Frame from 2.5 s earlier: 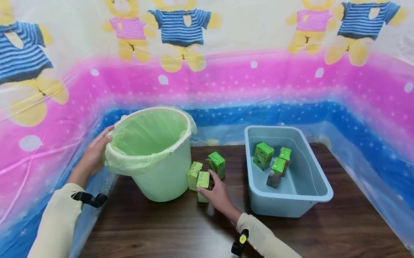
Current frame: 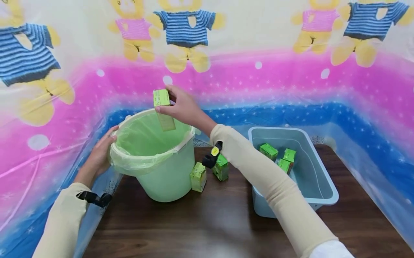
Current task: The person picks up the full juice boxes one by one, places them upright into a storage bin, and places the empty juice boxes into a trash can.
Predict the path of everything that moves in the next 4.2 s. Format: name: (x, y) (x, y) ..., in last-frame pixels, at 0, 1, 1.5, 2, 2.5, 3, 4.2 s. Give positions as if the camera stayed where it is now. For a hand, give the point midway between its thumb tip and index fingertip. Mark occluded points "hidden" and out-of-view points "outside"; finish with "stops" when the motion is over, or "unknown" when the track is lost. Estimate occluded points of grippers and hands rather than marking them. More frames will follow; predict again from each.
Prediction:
light yellow-green juice box: (164, 110) (167, 139) hidden hidden hidden hidden hidden
right hand: (159, 97) (157, 96) (158, 89) (185, 97) (201, 130) (201, 156) (199, 168)

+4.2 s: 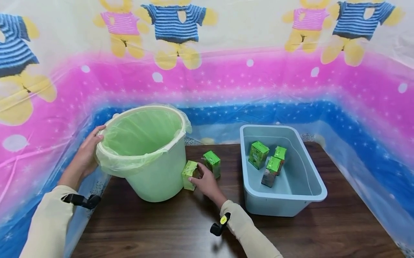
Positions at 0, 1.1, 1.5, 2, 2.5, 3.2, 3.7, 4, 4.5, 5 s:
light yellow-green juice box: (190, 176) (199, 196) (205, 174) (195, 129) (176, 109) (161, 109) (168, 143) hidden hidden hidden
right hand: (191, 167) (204, 187) (211, 169) (204, 128) (181, 105) (162, 102) (161, 107) (164, 106) (180, 112) (198, 155)

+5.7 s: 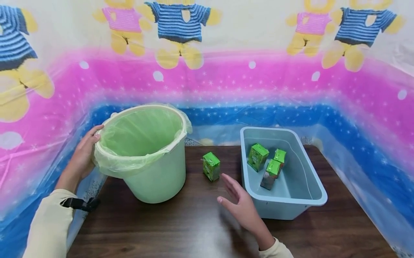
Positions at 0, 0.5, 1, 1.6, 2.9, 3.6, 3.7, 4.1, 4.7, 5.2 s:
dark green juice box: (211, 166) (211, 166) (211, 166) (209, 165) (210, 159) (210, 163) (206, 156) (185, 130) (149, 104) (148, 114)
right hand: (215, 181) (213, 176) (210, 160) (205, 156) (206, 149) (206, 151) (202, 145) (181, 118) (142, 92) (138, 98)

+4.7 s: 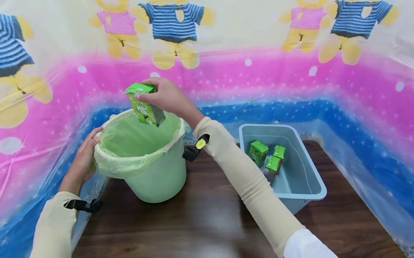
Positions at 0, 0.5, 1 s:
dark green juice box: (146, 105) (145, 115) hidden
right hand: (138, 93) (135, 99) (146, 99)

